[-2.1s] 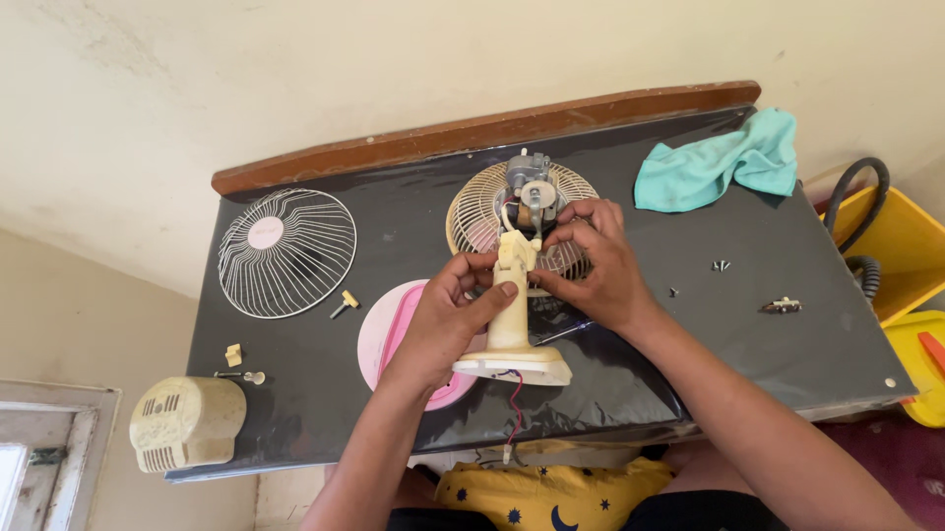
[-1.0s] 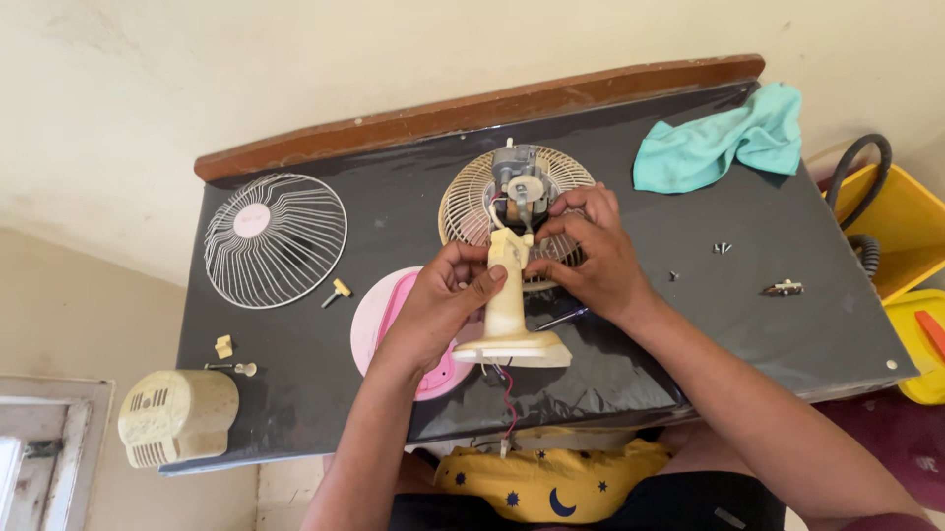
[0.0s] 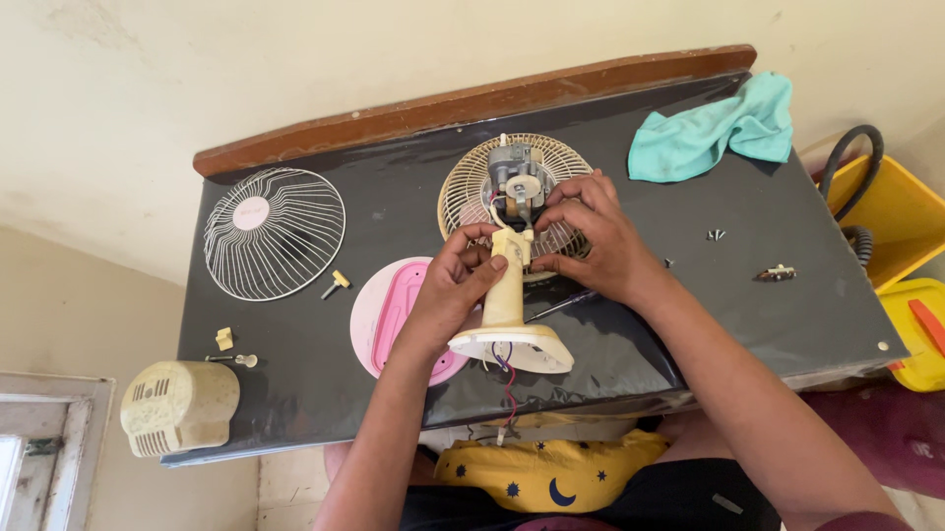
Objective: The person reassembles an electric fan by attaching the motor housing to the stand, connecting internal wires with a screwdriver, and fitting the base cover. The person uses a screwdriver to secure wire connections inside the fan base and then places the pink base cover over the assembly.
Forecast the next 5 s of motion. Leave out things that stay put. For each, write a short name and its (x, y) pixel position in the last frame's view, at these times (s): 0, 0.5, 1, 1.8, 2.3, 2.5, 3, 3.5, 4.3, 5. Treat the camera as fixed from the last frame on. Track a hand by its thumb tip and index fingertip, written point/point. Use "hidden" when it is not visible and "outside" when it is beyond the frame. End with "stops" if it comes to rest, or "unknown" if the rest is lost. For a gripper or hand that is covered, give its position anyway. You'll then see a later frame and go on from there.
left hand: (503, 261)/(499, 233) (505, 262)/(501, 233) (488, 258)/(489, 231) (442, 311)/(449, 292) (410, 366)/(415, 347) (407, 376)/(407, 357) (389, 412)/(381, 383) (468, 421)/(453, 393) (474, 379)/(452, 355) (463, 381)/(434, 351)
right hand: (537, 269)/(543, 230) (540, 269)/(543, 231) (542, 269)/(544, 226) (603, 196)/(605, 190) (630, 288)/(625, 284) (579, 352)/(578, 342) (487, 482)/(461, 489) (546, 428)/(533, 418) (557, 381)/(566, 352) (561, 398)/(571, 363)

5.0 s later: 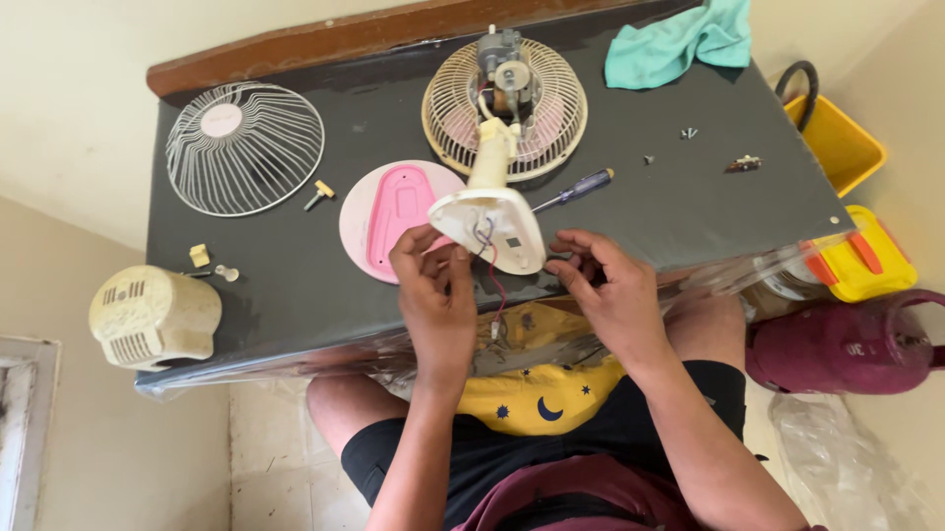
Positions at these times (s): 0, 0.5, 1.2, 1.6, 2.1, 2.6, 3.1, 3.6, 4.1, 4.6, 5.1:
cream table fan body with motor and stand: (495, 146) (495, 146) (495, 146) (495, 146) (495, 146) (495, 146) (495, 146) (493, 134) (510, 129) (524, 113) (530, 121)
small slide switch board: (744, 164) (744, 164) (744, 164) (744, 164) (705, 200) (573, 255) (525, 274) (532, 256) (564, 230) (570, 232) (574, 245)
left hand: (460, 250)/(430, 225) (583, 276)/(592, 252) (735, 175)/(741, 140) (740, 158)/(743, 151) (710, 185)/(709, 175) (564, 277)/(561, 233) (513, 301)/(506, 273) (488, 259)/(448, 216) (515, 260)/(459, 189) (553, 239)/(480, 157) (557, 248)/(491, 172)
right hand: (551, 266)/(559, 232) (659, 243)/(670, 218) (779, 168)/(787, 148) (766, 165)/(768, 152) (718, 212)/(727, 189) (588, 269)/(589, 229) (533, 284)/(536, 268) (531, 264)/(537, 251) (562, 245)/(561, 228) (577, 240)/(575, 226) (582, 241)/(585, 233)

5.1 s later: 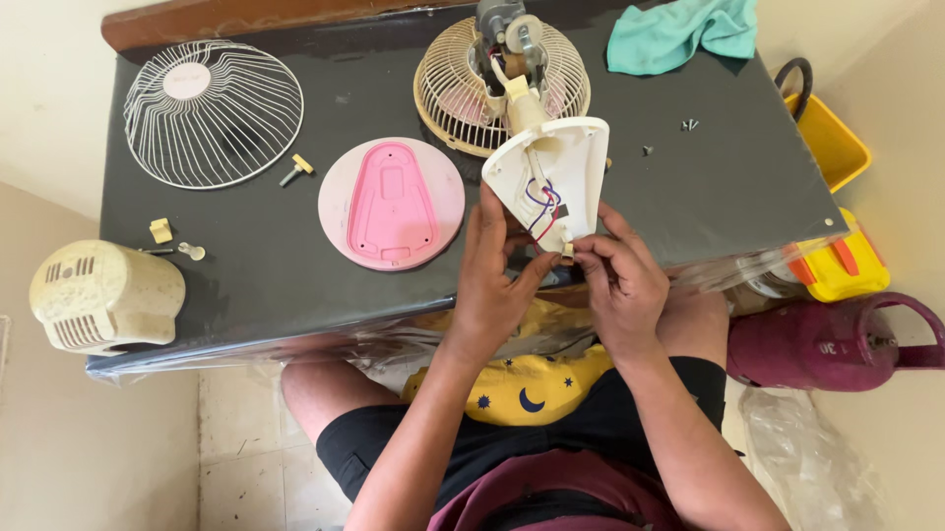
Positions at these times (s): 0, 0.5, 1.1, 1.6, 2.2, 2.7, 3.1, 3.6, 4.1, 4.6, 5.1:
left hand: (554, 253)/(488, 169) (566, 275)/(559, 252) (555, 260)/(549, 252) (556, 250)/(550, 239) (557, 237)/(549, 225) (552, 239)/(553, 234) (545, 247)/(552, 243) (541, 256)/(543, 250) (531, 251)/(540, 250) (541, 254)/(542, 249) (560, 252)/(545, 245)

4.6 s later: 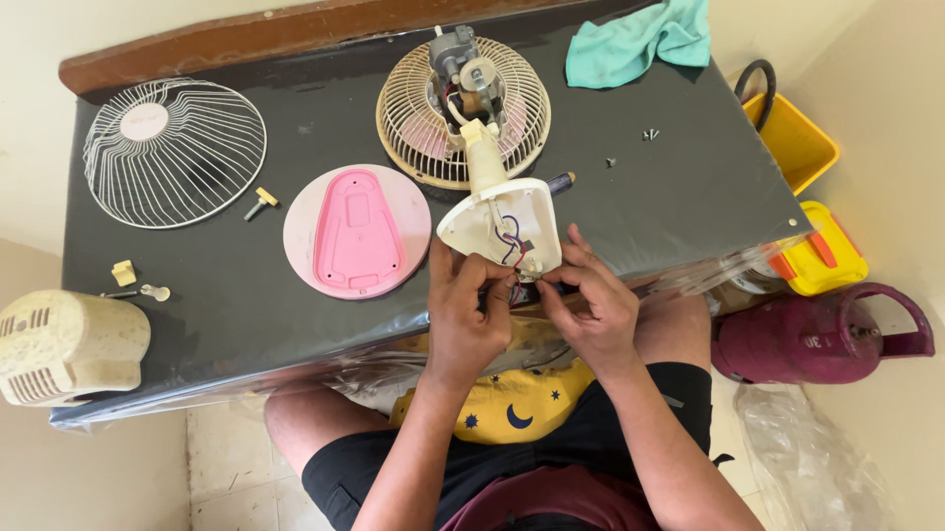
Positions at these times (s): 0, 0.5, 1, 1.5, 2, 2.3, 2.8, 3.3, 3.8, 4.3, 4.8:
cream table fan body with motor and stand: (483, 153) (482, 149) (484, 151) (474, 139) (462, 140) (465, 143) (473, 145) (477, 146) (483, 150) (486, 157) (485, 159)
small slide switch board: (529, 276) (534, 269) (536, 265) (522, 254) (510, 255) (512, 258) (517, 264) (519, 265) (530, 263) (528, 274) (530, 271)
left hand: (505, 276)/(504, 272) (522, 274)/(506, 268) (511, 276)/(501, 251) (519, 267)/(462, 218) (505, 263)/(451, 208) (510, 265)/(460, 210) (517, 274)/(470, 215) (518, 276)/(476, 216) (521, 271)/(499, 235) (508, 283)/(532, 255) (511, 278)/(522, 254)
right hand: (541, 280)/(550, 274) (546, 279)/(550, 270) (546, 279)/(551, 273) (536, 273)/(541, 262) (529, 268)/(529, 250) (529, 269)/(529, 255) (538, 275)/(542, 260) (541, 276)/(546, 266) (544, 276)/(552, 269) (539, 284)/(549, 280) (542, 278)/(555, 271)

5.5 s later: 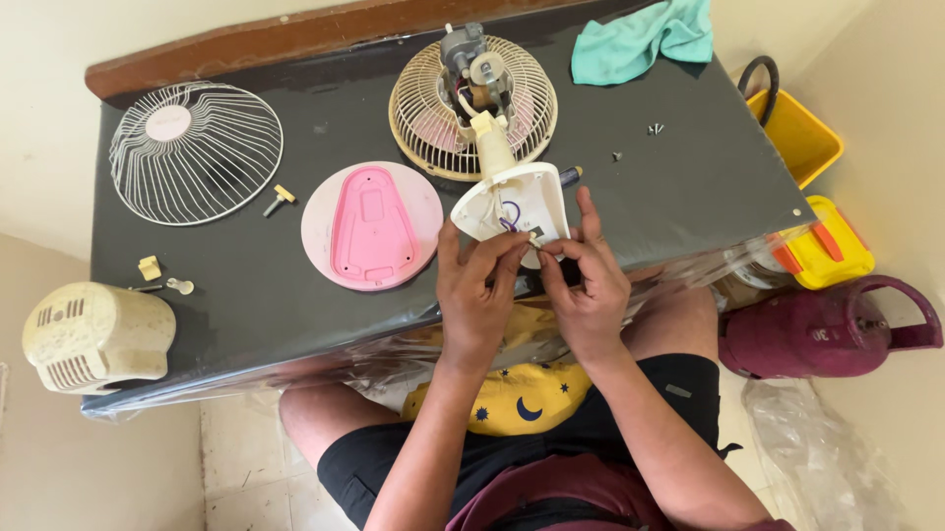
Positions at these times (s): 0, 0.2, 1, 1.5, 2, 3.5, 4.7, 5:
left hand: (520, 246)/(518, 232) (519, 249)/(521, 233) (515, 250)/(479, 239) (524, 258)/(482, 237) (525, 257)/(482, 234) (521, 251)/(481, 234) (526, 241)/(486, 199) (530, 241)/(488, 189)

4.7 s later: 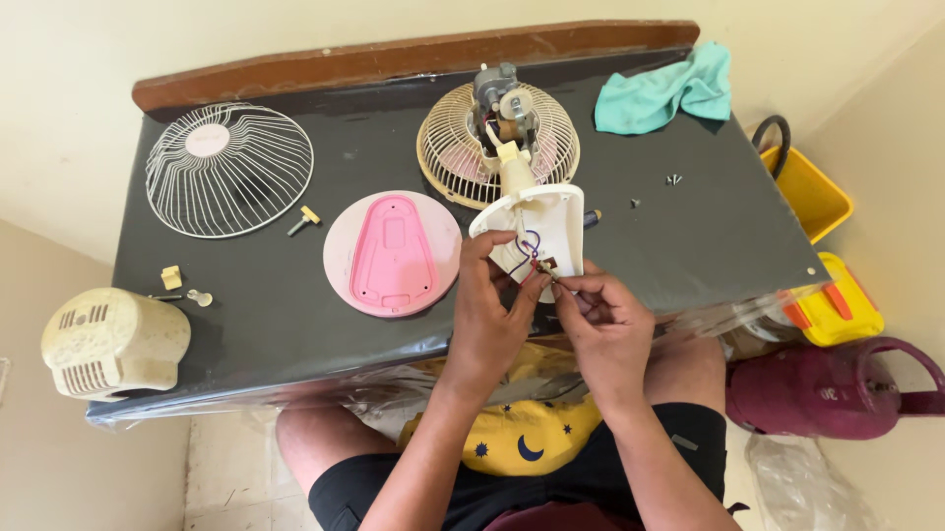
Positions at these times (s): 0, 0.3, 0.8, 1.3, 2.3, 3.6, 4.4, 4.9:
cream table fan body with motor and stand: (514, 170) (512, 167) (514, 161) (512, 164) (510, 140) (511, 147) stops
small slide switch board: (545, 268) (548, 262) (549, 262) (544, 256) (545, 231) (549, 232) (559, 233) (561, 232)
blue-handled tester screwdriver: (591, 218) (591, 218) (591, 218) (595, 232) (728, 299) (634, 297) (637, 291) (640, 288)
left hand: (544, 275)/(509, 232) (549, 276)/(512, 223) (554, 276)/(511, 220) (552, 268)/(503, 211) (554, 244)/(500, 180) (561, 246)/(511, 186) (568, 244)/(522, 184) (568, 243)/(522, 185)
right hand: (559, 290)/(561, 279) (563, 287)/(565, 279) (571, 283)/(576, 284) (603, 244)/(601, 223) (738, 306)/(754, 300) (633, 307)/(652, 290) (644, 310)/(657, 290) (648, 307)/(662, 288)

